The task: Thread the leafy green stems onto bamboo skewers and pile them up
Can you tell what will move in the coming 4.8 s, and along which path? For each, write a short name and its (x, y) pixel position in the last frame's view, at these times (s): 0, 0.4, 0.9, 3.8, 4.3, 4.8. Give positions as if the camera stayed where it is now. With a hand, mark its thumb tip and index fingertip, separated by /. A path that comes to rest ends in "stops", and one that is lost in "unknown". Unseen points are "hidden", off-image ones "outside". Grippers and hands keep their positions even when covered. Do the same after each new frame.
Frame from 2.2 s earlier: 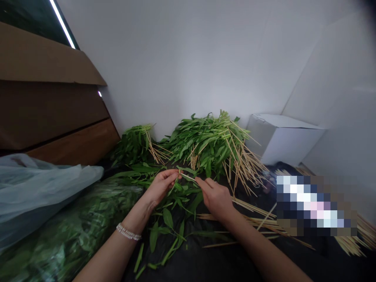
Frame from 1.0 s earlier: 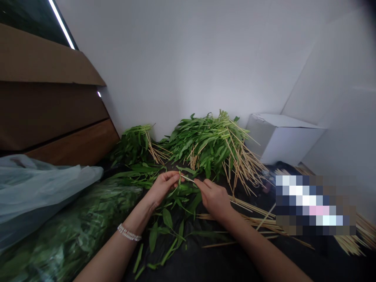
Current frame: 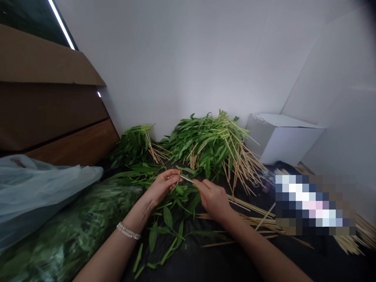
bamboo skewer: (190, 180) (190, 181) (190, 184) hidden hidden (215, 188)
left hand: (181, 177)/(181, 175) (182, 178)/(180, 178) (188, 184)/(186, 182) unknown

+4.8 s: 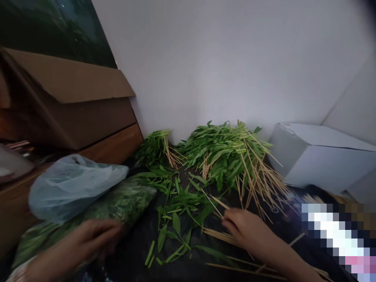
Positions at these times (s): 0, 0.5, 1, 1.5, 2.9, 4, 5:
bamboo skewer: (223, 205) (210, 199) (214, 195) (207, 186) (200, 195) (199, 196) (197, 199)
branching leafy green stem: hidden (157, 177) (176, 193) (178, 198) (181, 202) (181, 202) (185, 206)
left hand: (120, 228)/(117, 233) (147, 181)/(147, 182) (172, 174)/(171, 174) (181, 185)/(183, 183) (183, 188)/(183, 186) (183, 188)/(182, 186) (186, 193)/(186, 191)
right hand: (227, 223)/(227, 231) (214, 207)/(214, 205) (220, 198)/(219, 199) (213, 194)/(208, 189) (209, 202)/(202, 195) (208, 203)/(201, 196) (205, 206)/(199, 198)

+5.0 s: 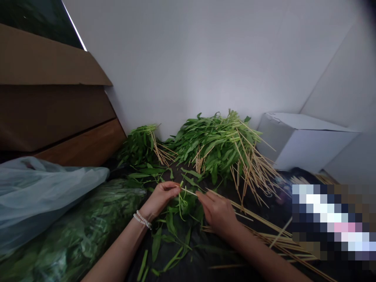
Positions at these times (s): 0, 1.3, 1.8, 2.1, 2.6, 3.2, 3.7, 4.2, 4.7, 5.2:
bamboo skewer: (194, 194) (216, 177) (206, 182) (206, 182) (205, 183) (200, 186) (199, 187) (197, 190) stops
branching leafy green stem: (181, 204) (208, 186) (199, 193) (199, 194) (198, 193) (193, 197) (192, 198) (190, 200) stops
green stem with long narrow leaves: hidden hidden (161, 222) (164, 220) (169, 196) (162, 195) (169, 191) (161, 206) stops
left hand: (181, 190)/(180, 187) (160, 182)/(162, 176) (159, 216)/(161, 212) (161, 225)/(165, 220) (169, 182)/(171, 178) (161, 176)/(162, 169) (170, 180)/(170, 176) (176, 183)/(179, 179) (179, 187)/(181, 183) (177, 185)/(177, 181)
right hand: (203, 200)/(196, 193) (222, 183)/(215, 181) (214, 187)/(208, 184) (213, 187)/(208, 184) (213, 188)/(207, 185) (210, 193)/(203, 188) (209, 194)/(202, 188) stops

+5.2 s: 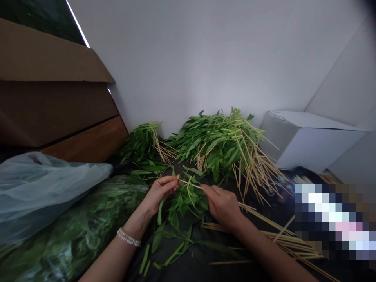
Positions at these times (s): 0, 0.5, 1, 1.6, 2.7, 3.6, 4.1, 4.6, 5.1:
bamboo skewer: (198, 186) (198, 187) (196, 189) (203, 182) (207, 177) (198, 188) stops
branching leafy green stem: (191, 197) (191, 197) (189, 202) (196, 196) (199, 191) (192, 201) stops
green stem with long narrow leaves: (163, 201) (164, 201) (165, 203) (179, 196) (181, 191) (180, 199) stops
leafy green stem: hidden hidden (175, 255) (175, 254) (164, 196) (172, 201) stops
left hand: (179, 182)/(178, 178) (179, 183)/(178, 180) (182, 188)/(182, 185) (175, 246)/(169, 243) (166, 171)/(166, 168) (178, 180)/(179, 174) (179, 181)/(179, 176) (181, 181)/(179, 170) (182, 182)/(177, 168)
right hand: (210, 194)/(201, 187) (210, 194)/(201, 187) (208, 197)/(199, 188) (214, 189)/(205, 182) (216, 185)/(209, 177) (209, 194)/(200, 186) stops

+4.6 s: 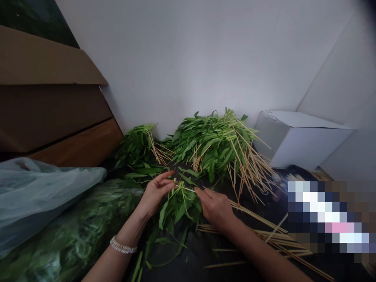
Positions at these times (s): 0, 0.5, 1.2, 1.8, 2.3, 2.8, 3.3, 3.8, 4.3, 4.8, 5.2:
bamboo skewer: (192, 190) (192, 190) (190, 192) (192, 190) (194, 189) (212, 173) (199, 182) (195, 188) stops
branching leafy green stem: (186, 204) (186, 204) (184, 206) (191, 205) (192, 204) (208, 185) (197, 197) (194, 203) stops
green stem with long narrow leaves: (176, 202) (176, 202) (176, 204) (184, 204) (186, 202) (200, 187) (189, 195) (187, 201) stops
leafy green stem: (166, 205) (165, 204) (165, 207) (167, 206) (174, 206) (193, 190) (183, 199) (178, 204) stops
thin leafy green stem: hidden hidden hidden hidden hidden (176, 204) (166, 203) (169, 205) stops
left hand: (176, 184)/(174, 172) (176, 184)/(172, 170) (181, 189)/(176, 170) (181, 187)/(180, 180) (180, 185)/(183, 185) (178, 193)/(181, 190) (171, 180)/(171, 177) (176, 183)/(176, 180) (177, 183)/(177, 181) stops
right hand: (203, 197)/(195, 190) (203, 197)/(195, 189) (201, 199)/(192, 191) (202, 198)/(193, 190) (204, 195)/(196, 187) (217, 180)/(211, 172) (207, 189)/(200, 182) (205, 194)/(197, 187) (205, 195)/(196, 187) (205, 197)/(197, 189) (204, 198)/(196, 190)

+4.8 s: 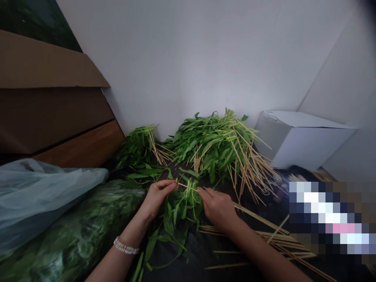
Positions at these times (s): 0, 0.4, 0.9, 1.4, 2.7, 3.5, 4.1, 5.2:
thin leafy green stem: (169, 207) (169, 207) (169, 207) (170, 208) (176, 206) stops
left hand: (178, 184)/(177, 182) (178, 185)/(177, 183) (178, 185)/(176, 183) (182, 188)/(181, 188) (174, 182)/(175, 180) (176, 184)/(177, 182) (176, 185)/(176, 181) (155, 181)/(160, 178)

